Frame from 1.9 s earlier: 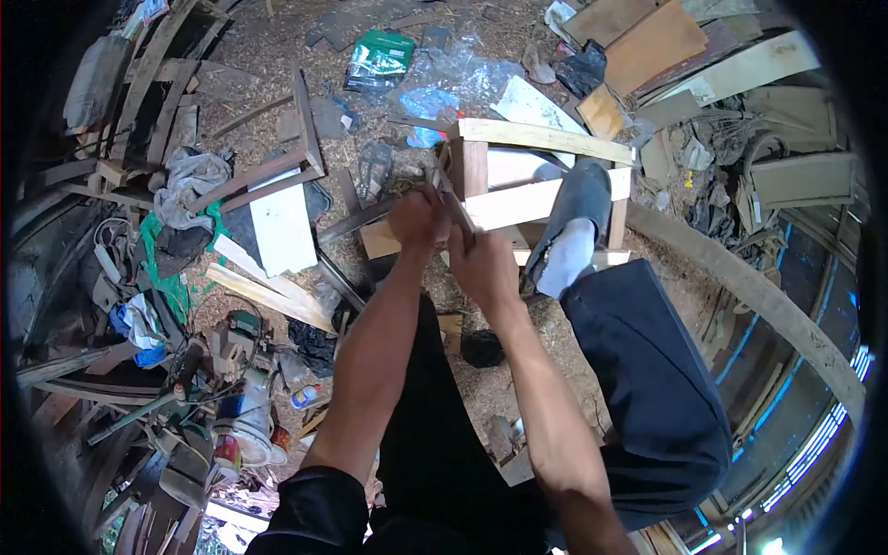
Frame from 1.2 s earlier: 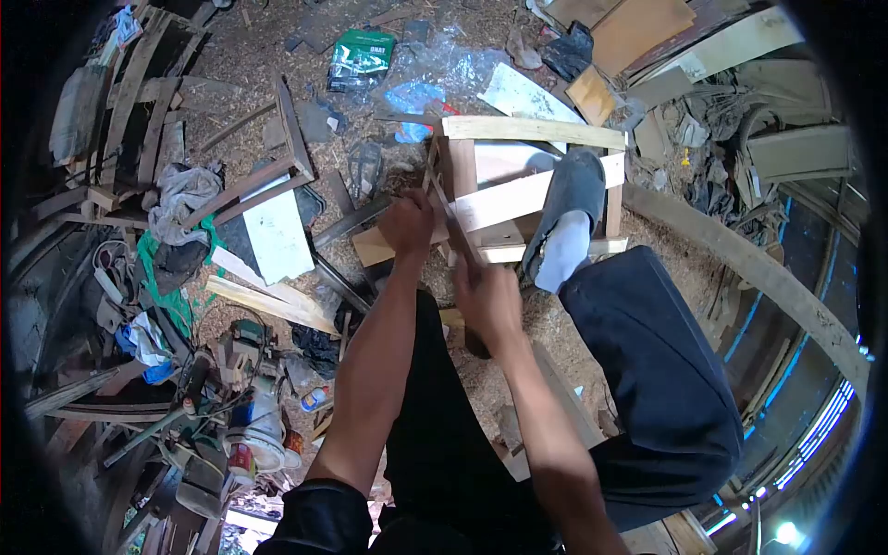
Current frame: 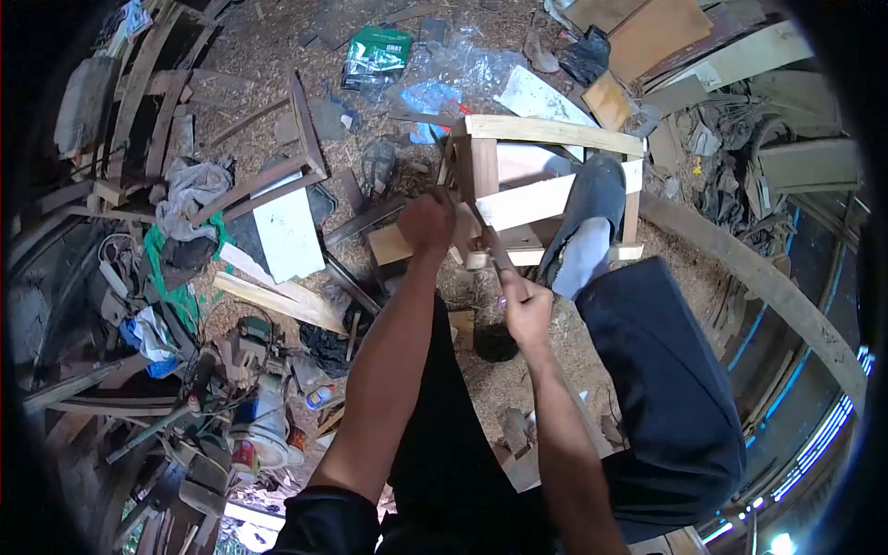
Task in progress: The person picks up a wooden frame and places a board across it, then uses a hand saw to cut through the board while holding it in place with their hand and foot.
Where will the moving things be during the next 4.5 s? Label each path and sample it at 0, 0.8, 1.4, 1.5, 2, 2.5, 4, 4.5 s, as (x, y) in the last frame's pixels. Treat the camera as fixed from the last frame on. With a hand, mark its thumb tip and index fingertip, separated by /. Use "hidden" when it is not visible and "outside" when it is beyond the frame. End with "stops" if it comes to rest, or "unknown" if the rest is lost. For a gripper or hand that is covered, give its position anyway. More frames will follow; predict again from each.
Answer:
hand saw with wooden handle: (493, 243) (509, 273) (509, 279) (516, 282) (497, 257) (479, 226) (481, 234) (533, 305)
right hand: (505, 271)/(502, 281) (535, 340)/(526, 350) (530, 323)/(522, 347) (547, 347)/(531, 369) (514, 298)/(513, 313) (487, 258)/(491, 272) (498, 279)/(497, 308) (586, 363)/(575, 388)

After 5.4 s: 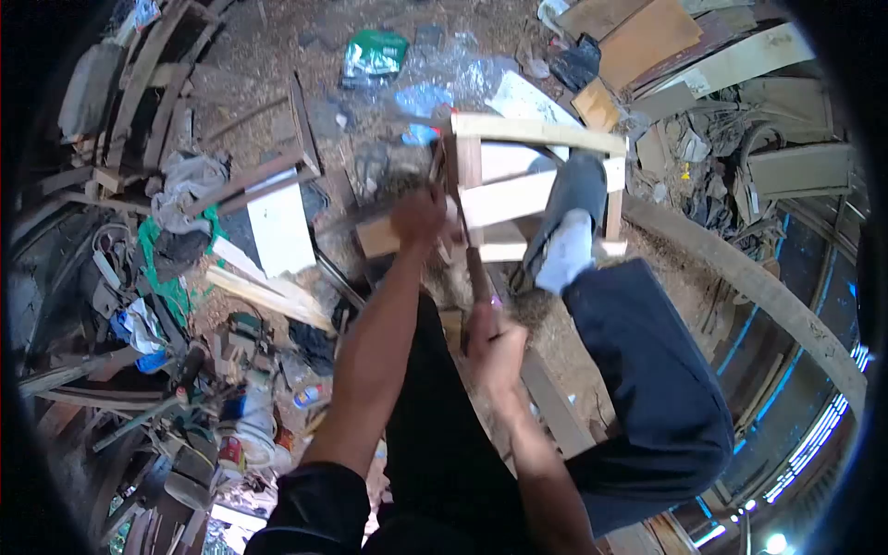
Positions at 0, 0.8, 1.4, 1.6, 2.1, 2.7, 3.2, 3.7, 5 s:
hand saw with wooden handle: (475, 266) (486, 274) (466, 227) (483, 281) (466, 254) (493, 302) (469, 227) (472, 270) (482, 281)
left hand: (435, 188)/(429, 208) (439, 189)/(432, 210) (439, 198)/(430, 218) (435, 188)/(428, 210) (433, 207)/(426, 226) (440, 183)/(430, 203) (433, 187)/(426, 207) (432, 197)/(426, 218) (430, 189)/(427, 211)
right hand: (478, 311)/(477, 330) (506, 314)/(509, 339) (476, 250)/(482, 269) (502, 335)/(493, 349) (473, 281)/(473, 306) (511, 363)/(510, 390) (488, 264)/(488, 285) (485, 316)/(488, 346) (501, 339)/(498, 370)

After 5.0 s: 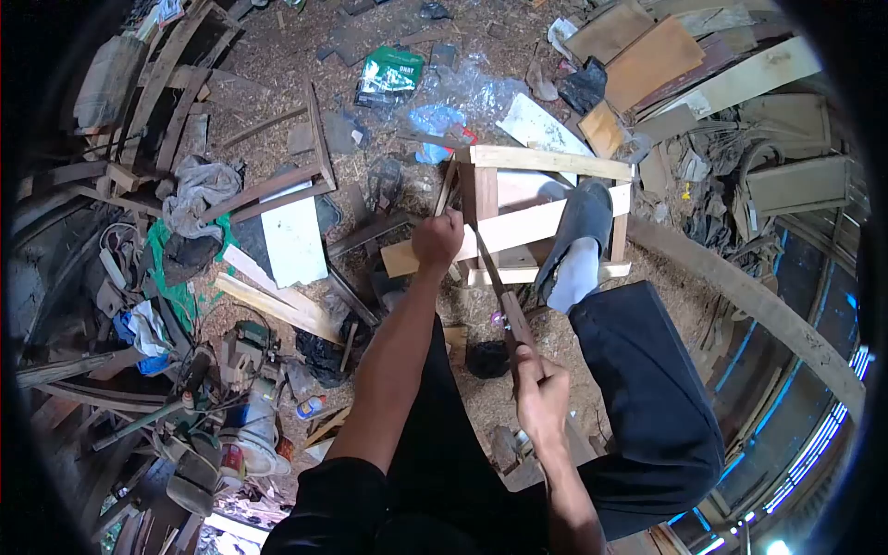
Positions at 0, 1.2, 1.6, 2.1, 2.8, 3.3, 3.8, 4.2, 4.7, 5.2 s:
hand saw with wooden handle: (505, 298) (492, 260) (567, 347) (532, 316) (499, 284) (498, 274) (498, 272) (493, 274) (516, 309) (487, 251)
right hand: (523, 351)/(518, 379) (506, 288)/(508, 320) (588, 421)/(571, 447) (550, 372)/(543, 400) (513, 325)/(511, 356) (515, 307)/(515, 336) (516, 308)/(516, 340) (502, 318)/(498, 340) (542, 356)/(535, 386) (496, 280)/(498, 301)

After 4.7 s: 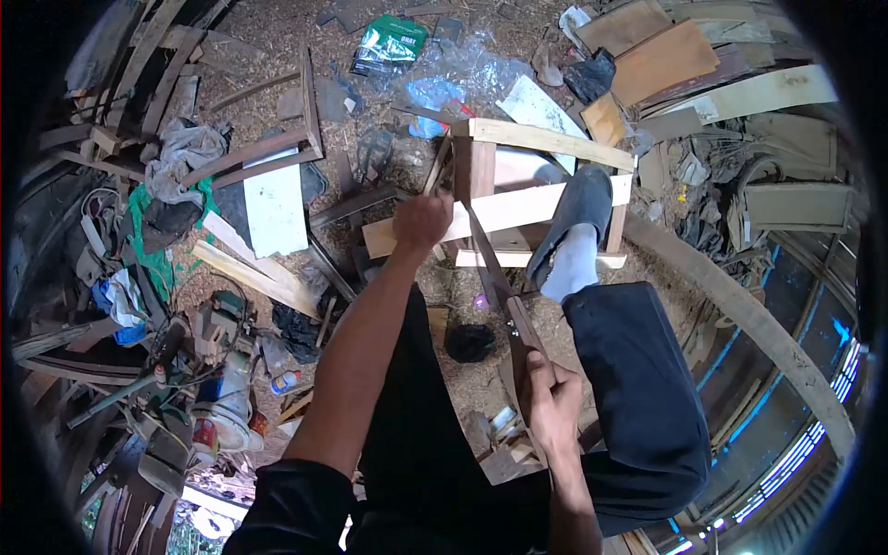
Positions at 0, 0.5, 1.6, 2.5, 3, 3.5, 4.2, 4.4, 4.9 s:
hand saw with wooden handle: (506, 298) (479, 233) (492, 288) (496, 217) (500, 295) (472, 262) (476, 240) (473, 232) (491, 297)
right hand: (532, 352)/(521, 383) (486, 264)/(486, 287) (504, 344)/(502, 372) (499, 257)/(489, 280) (523, 358)/(519, 393) (482, 309)/(478, 334) (488, 269)/(492, 294) (492, 284)/(488, 307) (513, 360)/(513, 380)

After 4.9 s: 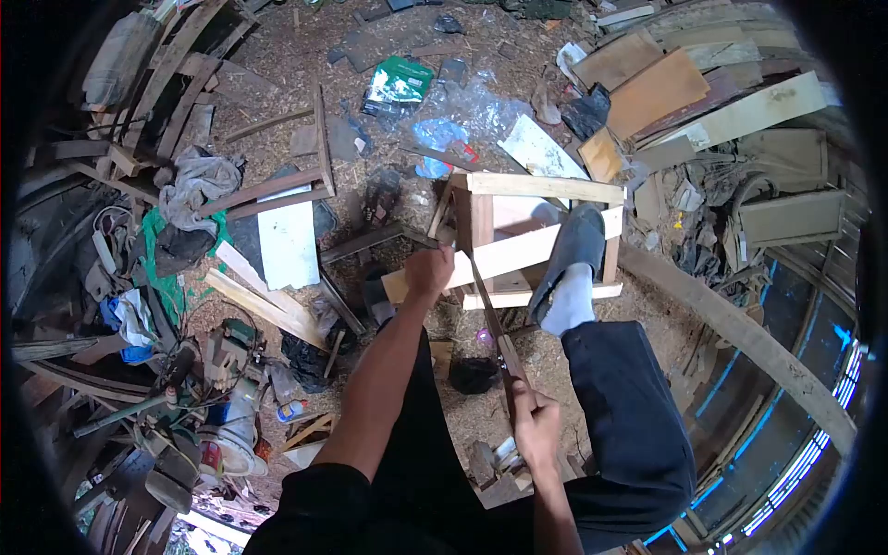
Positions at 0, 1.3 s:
hand saw with wooden handle: (497, 330) (473, 274)
right hand: (518, 385)/(518, 403) (486, 301)/(489, 318)

